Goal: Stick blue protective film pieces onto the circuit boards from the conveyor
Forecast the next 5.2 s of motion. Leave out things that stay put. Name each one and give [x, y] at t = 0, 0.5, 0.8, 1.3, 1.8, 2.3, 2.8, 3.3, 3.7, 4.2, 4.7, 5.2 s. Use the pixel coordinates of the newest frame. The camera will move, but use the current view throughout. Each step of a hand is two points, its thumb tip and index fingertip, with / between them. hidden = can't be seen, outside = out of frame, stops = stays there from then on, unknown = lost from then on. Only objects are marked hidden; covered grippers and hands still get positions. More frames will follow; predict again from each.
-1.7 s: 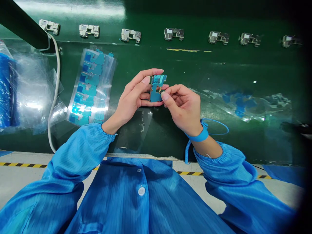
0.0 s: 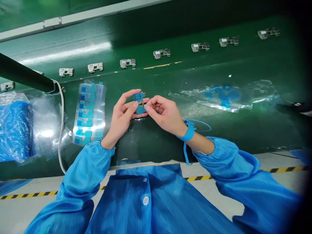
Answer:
small circuit board with metal shields: [140, 103] [140, 101] [139, 100] [124, 112] [143, 32] [144, 25] [148, 10] stops
blue protective film piece: [140, 103] [140, 101] [138, 99] [124, 112] [142, 33] [144, 25] [148, 10] stops
small circuit board with metal shields: [128, 63] [128, 63] [128, 63] [128, 63] [128, 63] [142, 53] [126, 89] [124, 98] [112, 95] [109, 95] [106, 92] [124, 104]
blue protective film piece: hidden hidden hidden hidden hidden hidden [127, 110] [127, 110] [127, 110] [127, 110] [127, 110] [139, 95]
clear plastic backing sheet: [130, 141] [130, 141] [130, 141] [130, 141] [130, 141] [130, 141] [130, 141] [130, 141] [130, 141] [130, 141] [130, 141] [87, 139]
left hand: [139, 102]/[139, 91] [138, 100]/[135, 91] [144, 106]/[136, 92] [138, 100]/[138, 101] [130, 96]/[130, 90] [134, 98]/[136, 93] [121, 91]/[128, 82] [116, 89]/[125, 85] [106, 84]/[109, 77] [113, 92]/[109, 87] [113, 91]/[109, 85] [136, 111]/[136, 95]
right hand: [142, 108]/[147, 109] [148, 103]/[147, 106] [143, 107]/[145, 110] [136, 112]/[144, 116] [139, 42]/[149, 44] [138, 59]/[139, 54] [128, 90]/[139, 91] [127, 105]/[133, 105] [139, 122]/[135, 113] [139, 112]/[134, 106] [141, 110]/[137, 106] [149, 94]/[148, 93]

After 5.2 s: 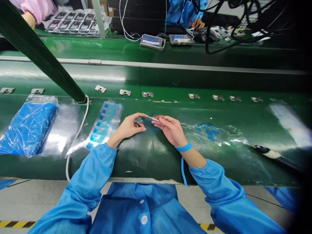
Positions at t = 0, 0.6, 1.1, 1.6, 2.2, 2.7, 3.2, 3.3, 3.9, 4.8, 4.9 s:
small circuit board with metal shields: [138, 122] [36, 115] [99, 110] [153, 119] [148, 120] [148, 121] [140, 117] [135, 113] [131, 113] [152, 119] [153, 119]
blue protective film piece: [155, 118] [176, 113] [163, 121] [159, 119] [155, 122] [160, 119] [152, 84] [148, 78] [150, 91] [155, 119] [156, 119]
small circuit board with metal shields: [125, 93] [125, 93] [125, 93] [125, 93] [125, 93] [125, 93] [125, 93] [125, 93] [144, 106] [157, 116] [157, 116]
clear plastic backing sheet: [99, 144] [60, 134] hidden hidden hidden hidden hidden hidden hidden hidden hidden
left hand: [147, 129]/[148, 118] [56, 117]/[50, 110] [95, 97]/[105, 96] [162, 121]/[154, 113] [157, 124]/[154, 116] [148, 114]/[151, 112] [141, 110]/[143, 109] [139, 108]/[139, 107] [135, 109]/[137, 105] [149, 113]/[153, 113] [149, 113]/[153, 113]
right hand: [160, 119]/[158, 118] [173, 115]/[174, 112] [166, 119]/[165, 112] [160, 122]/[161, 124] [159, 126]/[160, 127] [160, 122]/[161, 125] [151, 88]/[154, 92] [144, 91]/[148, 85] unknown

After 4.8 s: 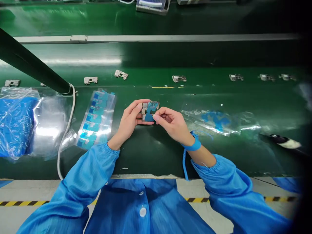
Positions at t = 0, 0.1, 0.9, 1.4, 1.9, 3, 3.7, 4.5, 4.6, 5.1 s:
small circuit board with metal shields: [146, 112] [147, 112] [148, 116] [148, 116] [148, 116] [149, 116] [149, 116] [152, 116] [153, 115] [154, 110]
left hand: [144, 103]/[149, 102] [144, 103]/[150, 103] [145, 104]/[154, 104] [145, 104]/[154, 104] [145, 104]/[154, 105] [145, 103]/[154, 104] [144, 104]/[155, 105] [154, 114]/[152, 104] [154, 114]/[152, 104] [158, 116]/[147, 98]
right hand: [151, 117]/[155, 119] [152, 117]/[155, 120] [150, 118]/[155, 120] [151, 119]/[155, 120] [151, 119]/[155, 120] [150, 119]/[155, 120] [150, 119]/[154, 121] [149, 120]/[155, 121] [149, 120]/[155, 121] [163, 112]/[160, 115]

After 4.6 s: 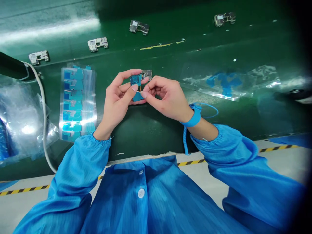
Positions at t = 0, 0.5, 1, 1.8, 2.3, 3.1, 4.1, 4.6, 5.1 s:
small circuit board with metal shields: [136, 88] [135, 79] [134, 90] [166, 32] outside outside outside stops
blue protective film piece: [136, 88] [136, 76] [134, 89] [178, 5] outside outside outside stops
small circuit board with metal shields: [98, 44] [98, 44] [98, 44] [98, 44] [114, 37] [81, 80] [54, 206] [116, 107] [119, 103]
blue protective film piece: hidden hidden hidden hidden hidden hidden hidden [128, 121] [140, 95]
clear strip of blue film pieces: [76, 103] [76, 103] [76, 103] [76, 103] [76, 103] [76, 103] [114, 126] [126, 124] [130, 128]
left hand: [141, 86]/[139, 74] [145, 88]/[130, 65] [140, 81]/[135, 74] [130, 74]/[130, 67] [114, 72]/[113, 67] [78, 59]/[93, 57] [88, 171]/[101, 151] [129, 102]/[139, 100] [130, 94]/[129, 93]
right hand: [137, 96]/[145, 97] [151, 80]/[151, 87] [139, 97]/[142, 98] [166, 43]/[167, 56] [116, 48]/[120, 36] [177, 15]/[181, 2] [128, 136]/[115, 124] [127, 147]/[119, 137] [156, 140]/[141, 142]

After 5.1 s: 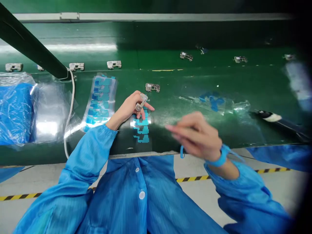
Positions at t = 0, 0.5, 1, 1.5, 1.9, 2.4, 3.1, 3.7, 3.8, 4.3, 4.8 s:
small circuit board with metal shields: [141, 103] [143, 91] [142, 91] [144, 94] [146, 98] [149, 100] stops
blue protective film piece: [152, 101] [166, 80] [152, 93] [153, 92] [152, 96] [150, 100] stops
left hand: [147, 99]/[145, 98] [149, 91]/[145, 93] [157, 95]/[147, 90] [150, 88]/[148, 91] [150, 89]/[151, 88] [147, 87]/[154, 90] [148, 88]/[155, 90] [149, 87]/[156, 90] stops
right hand: [168, 130]/[163, 124] [167, 86]/[164, 85] [156, 97]/[156, 97] [157, 96]/[160, 99] [155, 102]/[158, 104] [151, 106]/[156, 107] stops

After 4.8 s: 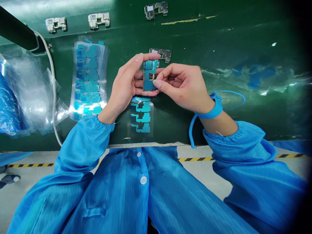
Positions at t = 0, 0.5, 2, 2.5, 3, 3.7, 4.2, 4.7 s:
small circuit board with metal shields: [160, 55] [160, 55] [160, 55] [160, 55] [160, 55] [160, 55] [160, 55] [119, 48]
small circuit board with metal shields: [150, 76] [150, 75] [151, 76] [156, 65] [155, 60] [146, 28] [134, 7] outside
blue protective film piece: [150, 76] [150, 75] [151, 75] [155, 65] [154, 60] [146, 28] [134, 7] outside
left hand: [146, 48]/[159, 58] [147, 51]/[160, 58] [154, 66]/[158, 58] [162, 71]/[153, 48] [164, 70]/[153, 46] [138, 50]/[135, 40] [116, 48]/[118, 40] [110, 35]/[129, 13]
right hand: [148, 85]/[160, 85] [148, 86]/[159, 85] [149, 87]/[159, 88] [165, 67]/[165, 76] [157, 76]/[157, 84] [151, 31]/[160, 48] [130, 21]/[137, 6] [130, 69]/[136, 62]

